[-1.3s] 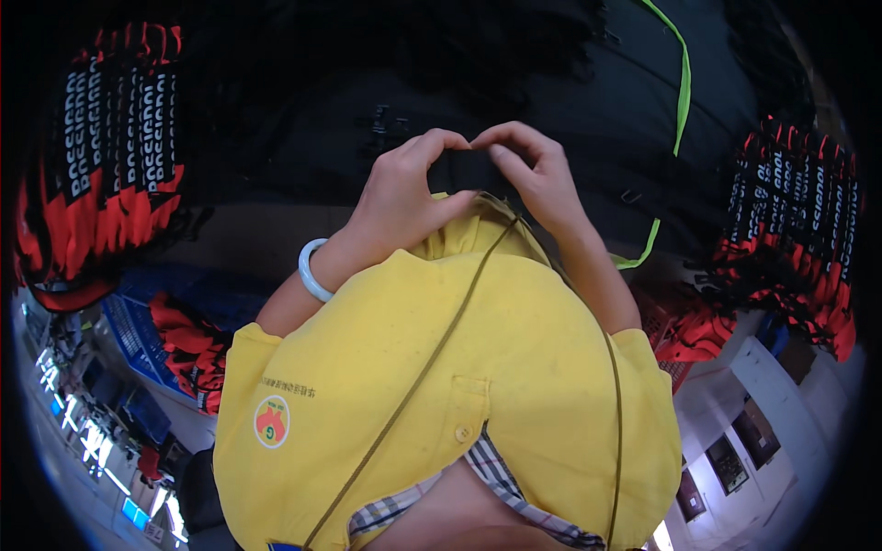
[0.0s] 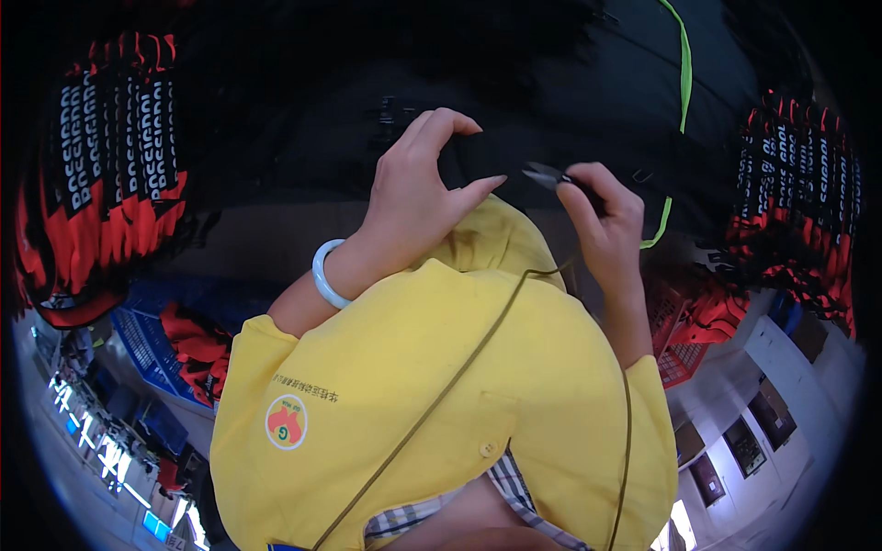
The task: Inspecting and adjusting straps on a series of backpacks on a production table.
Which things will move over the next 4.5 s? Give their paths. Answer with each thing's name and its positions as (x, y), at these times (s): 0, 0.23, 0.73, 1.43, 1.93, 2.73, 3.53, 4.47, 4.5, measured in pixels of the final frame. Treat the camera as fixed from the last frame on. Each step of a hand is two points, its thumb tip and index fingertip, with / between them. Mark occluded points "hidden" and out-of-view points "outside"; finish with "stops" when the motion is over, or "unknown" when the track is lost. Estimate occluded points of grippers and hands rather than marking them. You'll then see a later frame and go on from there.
black webbing strap: (471, 157) (468, 163) (462, 169) (443, 151) (483, 147) (526, 145) (578, 196) hidden hidden
black-handled thread snips: (562, 180) (536, 162) (532, 162) hidden hidden hidden hidden hidden hidden
left hand: (493, 175)/(470, 130) (488, 188)/(471, 140) (487, 193)/(466, 143) (415, 115)/(418, 146) (439, 142)/(474, 200) (370, 167)/(383, 131) (350, 161)/(358, 158) (403, 184)/(398, 176) (405, 187)/(399, 178)
right hand: (561, 190)/(571, 185) (532, 166)/(547, 158) (535, 166)/(548, 157) (480, 180)/(485, 150) (531, 97)/(529, 89) (696, 129)/(676, 107) (774, 242)/(770, 237) outside outside

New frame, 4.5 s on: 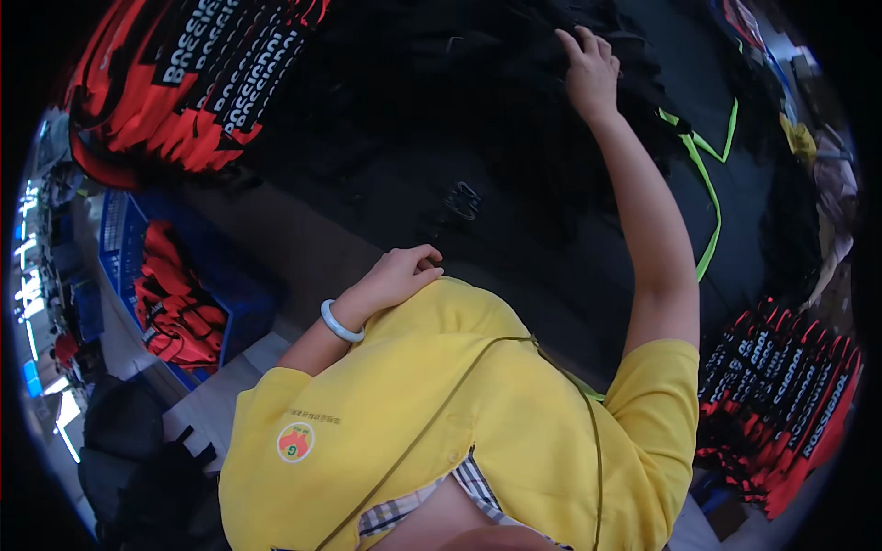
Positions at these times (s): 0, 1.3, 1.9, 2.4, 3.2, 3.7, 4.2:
black webbing strap: hidden (502, 249) (463, 234) (457, 240) (428, 249) (440, 242) (483, 271)
left hand: (438, 269)/(436, 258) (331, 134)/(339, 132) (218, 165)/(240, 156) (221, 161)/(269, 150) (289, 166)/(289, 162) (308, 136)/(313, 133) (256, 128)/(257, 134)
right hand: (575, 61)/(562, 32) (612, 300)/(617, 288) (602, 280)/(607, 263) (595, 298)/(603, 275) (575, 346)/(568, 348) (590, 353)/(589, 358) (628, 354)/(631, 367)

